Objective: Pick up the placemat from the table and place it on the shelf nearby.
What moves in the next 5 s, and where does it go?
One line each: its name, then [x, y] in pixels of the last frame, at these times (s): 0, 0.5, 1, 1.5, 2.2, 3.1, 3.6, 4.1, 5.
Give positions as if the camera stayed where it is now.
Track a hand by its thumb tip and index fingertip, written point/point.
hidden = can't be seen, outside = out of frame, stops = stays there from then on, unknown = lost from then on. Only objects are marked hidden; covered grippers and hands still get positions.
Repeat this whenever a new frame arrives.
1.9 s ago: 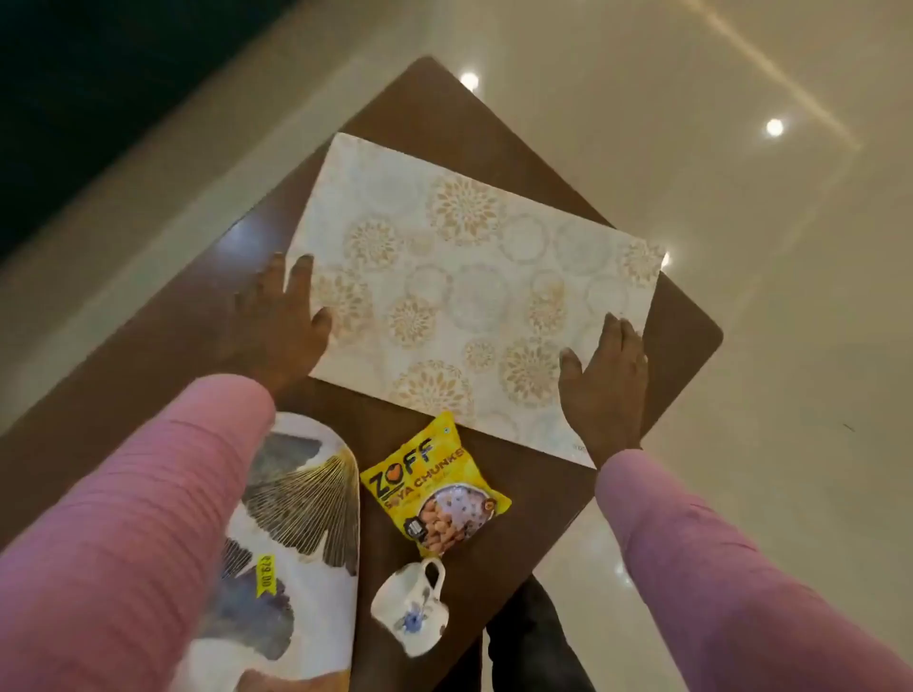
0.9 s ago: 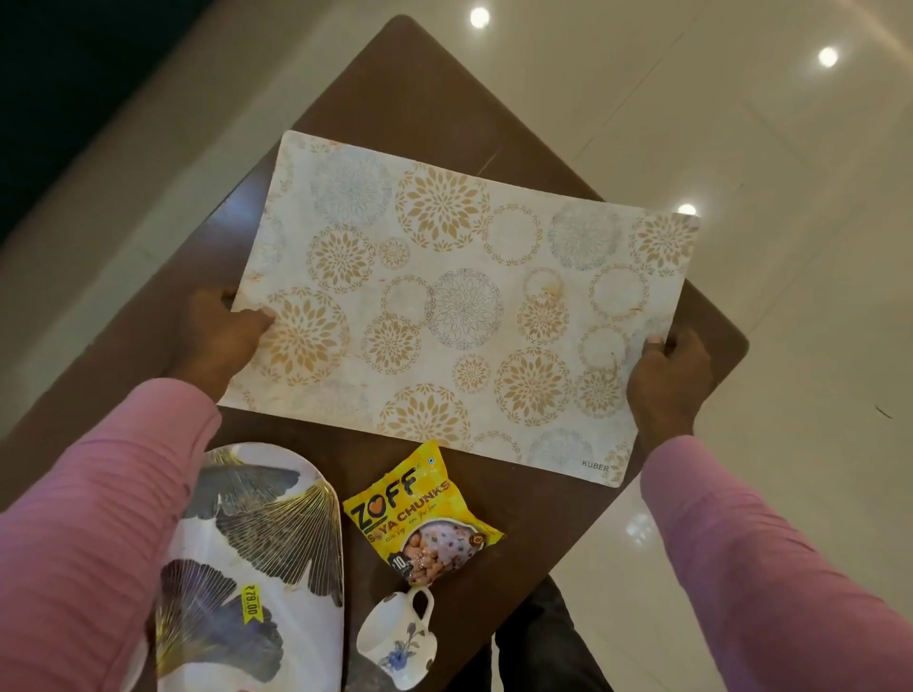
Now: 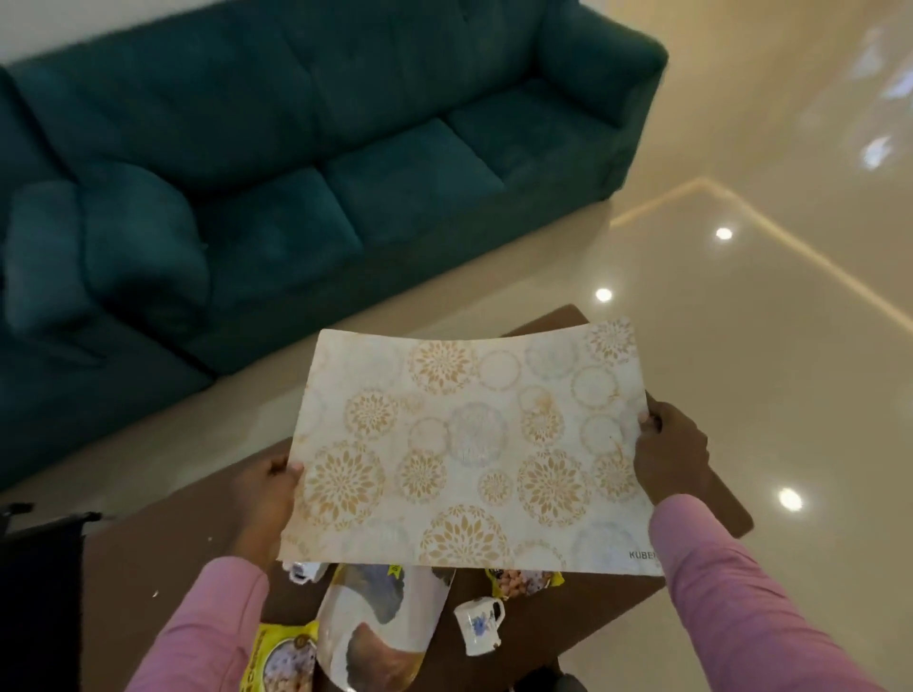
white floral placemat: [475, 439] [375, 558] outside outside outside outside outside outside outside
left hand: [297, 465]/[299, 460] [98, 661]/[108, 650] outside outside outside outside outside outside outside
right hand: [652, 417]/[640, 418] [602, 468]/[592, 457] [427, 606]/[426, 581] outside outside outside outside outside [23, 559]/[23, 572]

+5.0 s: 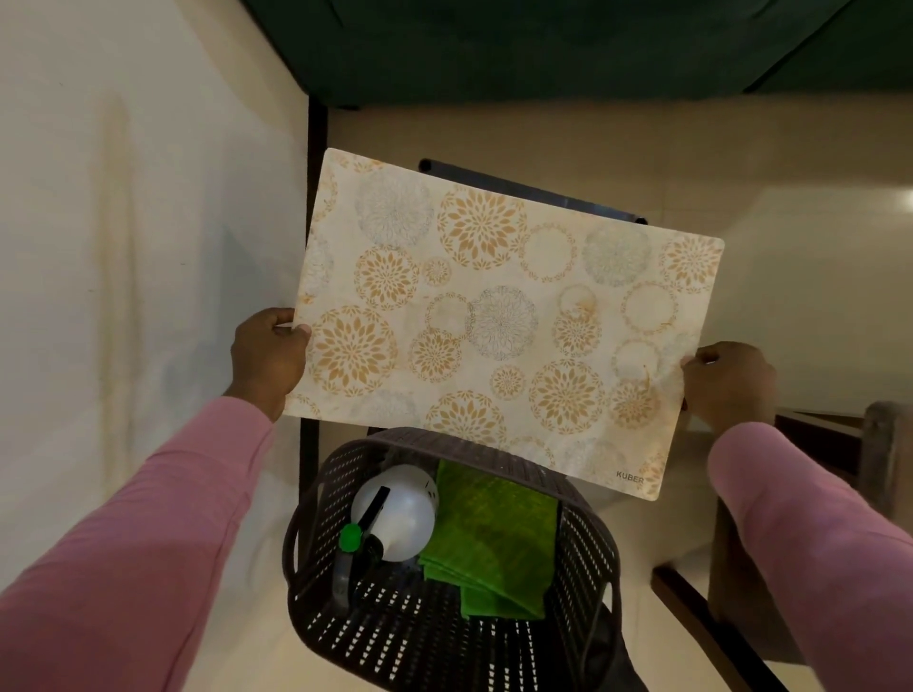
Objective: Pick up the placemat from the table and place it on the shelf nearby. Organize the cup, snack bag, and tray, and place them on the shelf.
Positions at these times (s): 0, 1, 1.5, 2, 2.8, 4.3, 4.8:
left hand: [303, 323]/[301, 311] [309, 423]/[266, 332] outside unknown
right hand: [698, 360]/[685, 379] [663, 475]/[736, 413] outside unknown

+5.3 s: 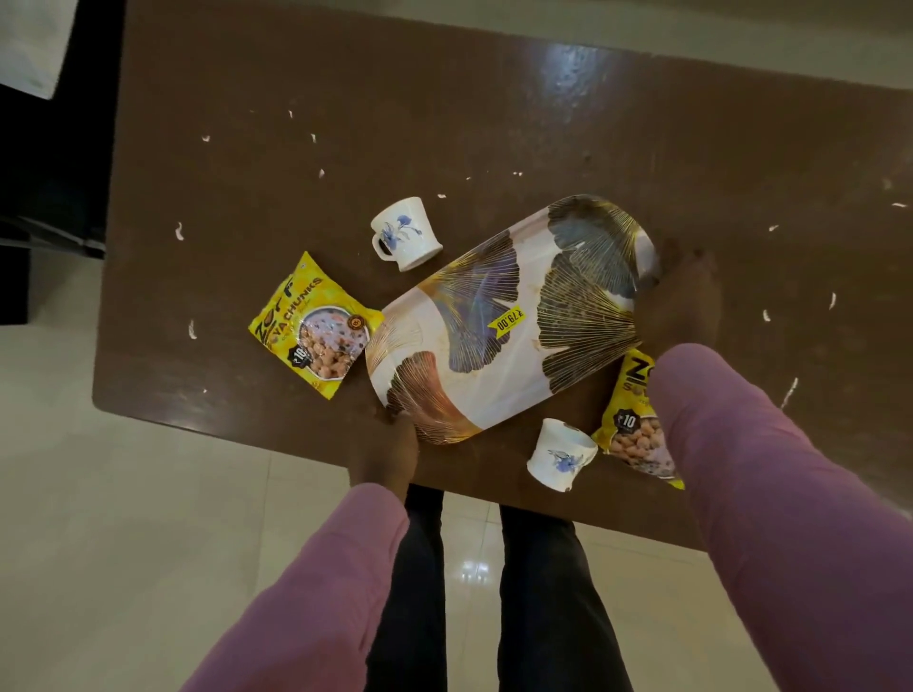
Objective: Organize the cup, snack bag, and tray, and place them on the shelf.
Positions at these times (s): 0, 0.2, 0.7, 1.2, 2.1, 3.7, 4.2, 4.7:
leaf-patterned tray: [509, 318] [513, 315] [528, 310] stops
white cup with blue flowers: [561, 455] [561, 455] [561, 455] [561, 455] [567, 459] [521, 357] stops
white cup with blue flowers: [407, 234] [407, 234] [407, 234] [407, 234] [412, 194] [546, 273] [535, 270] [535, 270]
yellow soya chunks bag: [636, 421] [636, 421] [636, 421] [636, 421] [636, 421] [636, 421] [636, 421] [678, 428]
yellow soya chunks bag: [315, 325] [315, 325] [315, 325] [315, 325] [315, 325] [315, 325] [315, 325] [314, 294]
left hand: [411, 409]/[390, 398] [408, 410]/[398, 404] [388, 323]/[378, 309] [362, 246]/[360, 239] [390, 206]/[387, 194] [509, 275]/[512, 260] [371, 252]/[378, 231] [276, 296]/[268, 300]
right hand: [654, 276]/[664, 247] [657, 271]/[662, 263] [675, 335]/[685, 348] [651, 361]/[677, 346] [604, 480]/[600, 443] [564, 367]/[551, 358] [660, 410]/[684, 385] [702, 432]/[699, 427]

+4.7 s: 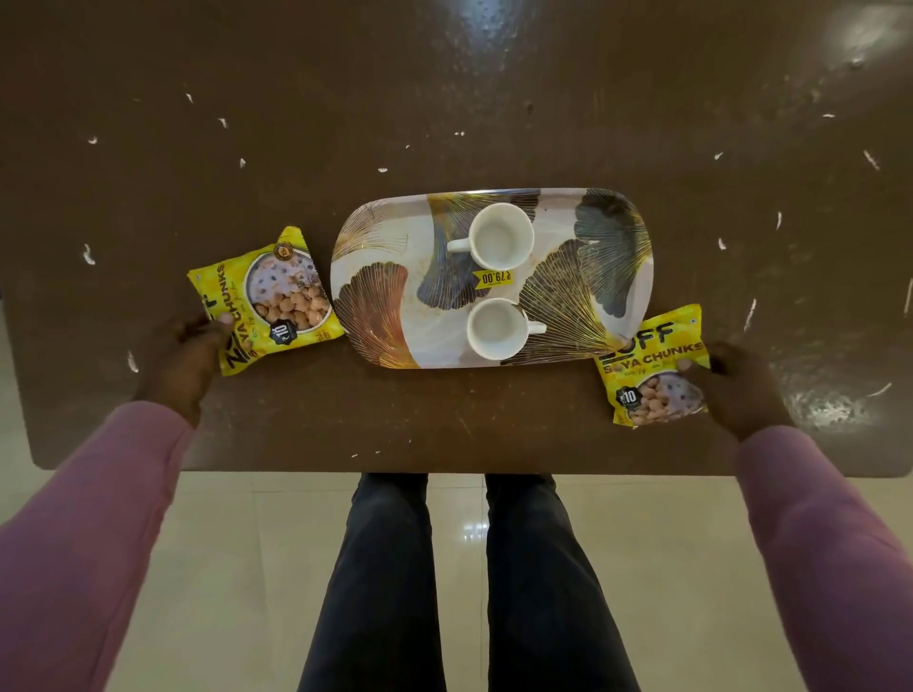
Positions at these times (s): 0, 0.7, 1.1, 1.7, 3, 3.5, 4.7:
leaf-patterned tray: [492, 278] [492, 278] [492, 278] [492, 280] [194, 599] outside outside
white cup with blue flowers: [498, 328] [498, 328] [498, 328] [498, 328] [190, 673] outside outside
white cup with blue flowers: [501, 237] [501, 237] [501, 237] [501, 237] [107, 602] outside hidden
yellow soya chunks bag: [656, 368] [650, 289] [585, 278] [588, 284] [408, 582] outside outside
yellow soya chunks bag: [267, 301] [363, 289] [402, 281] [391, 284] [22, 547] outside outside
left hand: [224, 311]/[215, 315] [341, 253]/[369, 244] [390, 235]/[393, 201] [323, 287]/[339, 283] outside outside outside
right hand: [679, 368]/[675, 364] [683, 285]/[674, 273] [614, 264]/[612, 261] [660, 281]/[652, 281] [509, 662]/[506, 623] outside outside

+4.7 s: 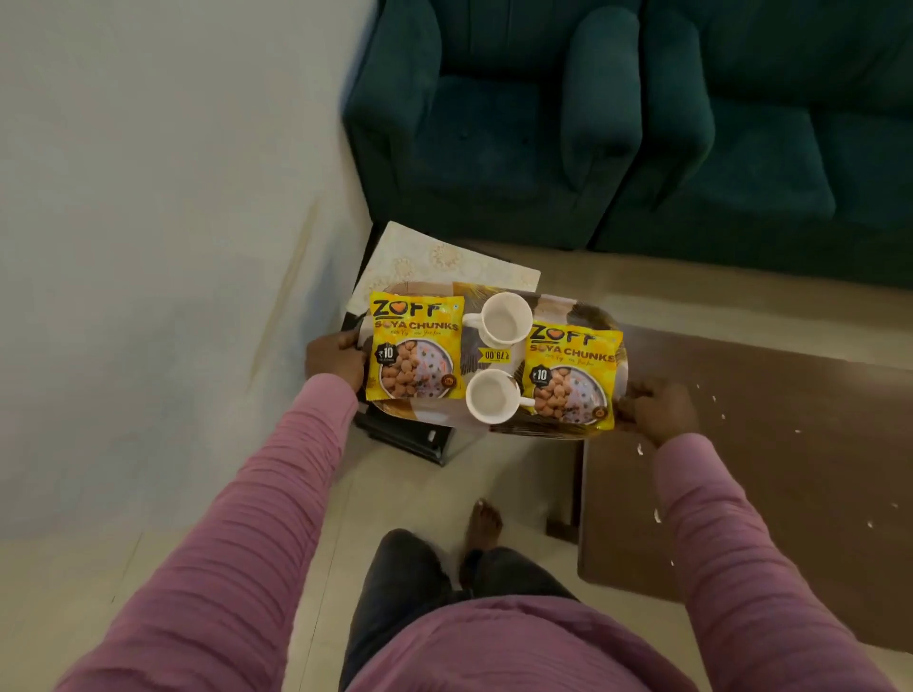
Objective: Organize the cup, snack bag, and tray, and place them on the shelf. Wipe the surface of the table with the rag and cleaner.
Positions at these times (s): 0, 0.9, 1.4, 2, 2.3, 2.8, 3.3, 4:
leaf-patterned tray: [492, 358] [449, 251] [442, 291] [445, 306] [446, 312] stops
white cup with blue flowers: [494, 395] [435, 259] [433, 297] [434, 310] [435, 315] [434, 305] stops
white cup with blue flowers: [505, 320] [453, 215] [447, 261] [449, 277] stops
yellow soya chunks bag: [571, 375] [494, 259] [479, 293] [480, 308] stops
yellow soya chunks bag: [415, 347] [393, 226] [400, 267] [404, 280] stops
green cleaning rag: [431, 368] [431, 368] [431, 368] [431, 368] [431, 368] [431, 368] [422, 381] [423, 388]
left hand: [368, 353]/[366, 335] [361, 226]/[369, 220] [378, 271]/[385, 261] [379, 278]/[385, 267] [373, 285]/[374, 279] [365, 287]/[376, 281] [381, 351]/[389, 316] [392, 339]/[392, 313]
right hand: [620, 409]/[615, 398] [517, 282]/[519, 277] [499, 309]/[502, 308] [499, 324]/[504, 326] [498, 327]/[505, 329] [469, 283]/[468, 279] [428, 358]/[429, 346] [417, 369]/[432, 372]

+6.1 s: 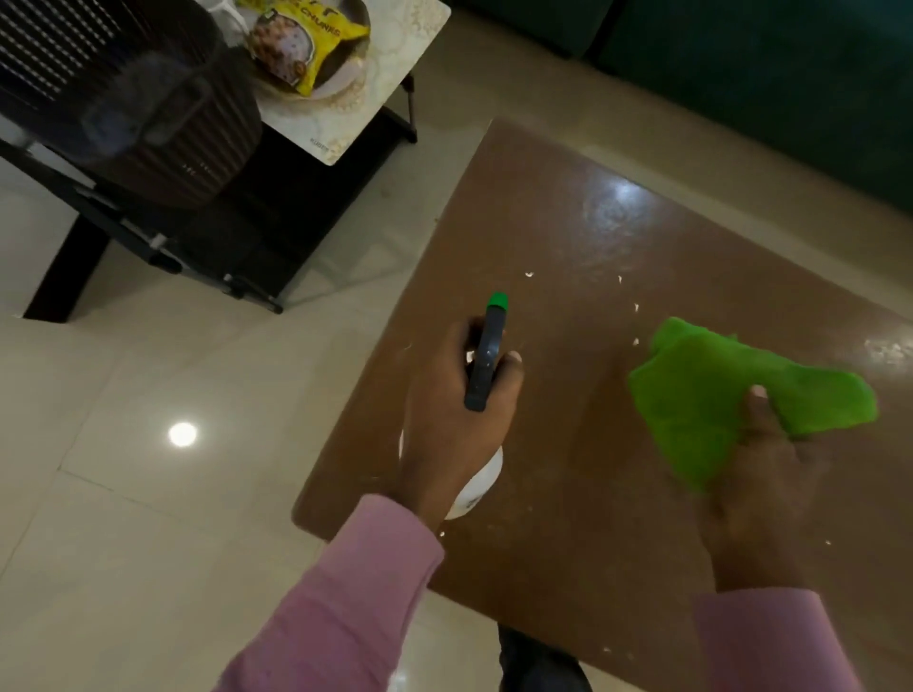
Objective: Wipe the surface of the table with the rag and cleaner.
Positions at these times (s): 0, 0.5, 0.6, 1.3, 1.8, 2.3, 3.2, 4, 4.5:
white spray bottle with green nozzle: [464, 421] [550, 358] [550, 357] [540, 387] [545, 453] [535, 524] [533, 498] [518, 548] [493, 615]
green cleaning rag: hidden [732, 270] [716, 272] [712, 257] [609, 208] [551, 280] [484, 205] [461, 341] [385, 451]
left hand: [524, 346]/[520, 340] [613, 277]/[603, 271] [614, 287]/[599, 264] [576, 307]/[557, 293] [581, 388]/[550, 367] [552, 478]/[526, 453] [549, 452]/[510, 420] [489, 477]/[475, 489] [467, 594]/[447, 565]

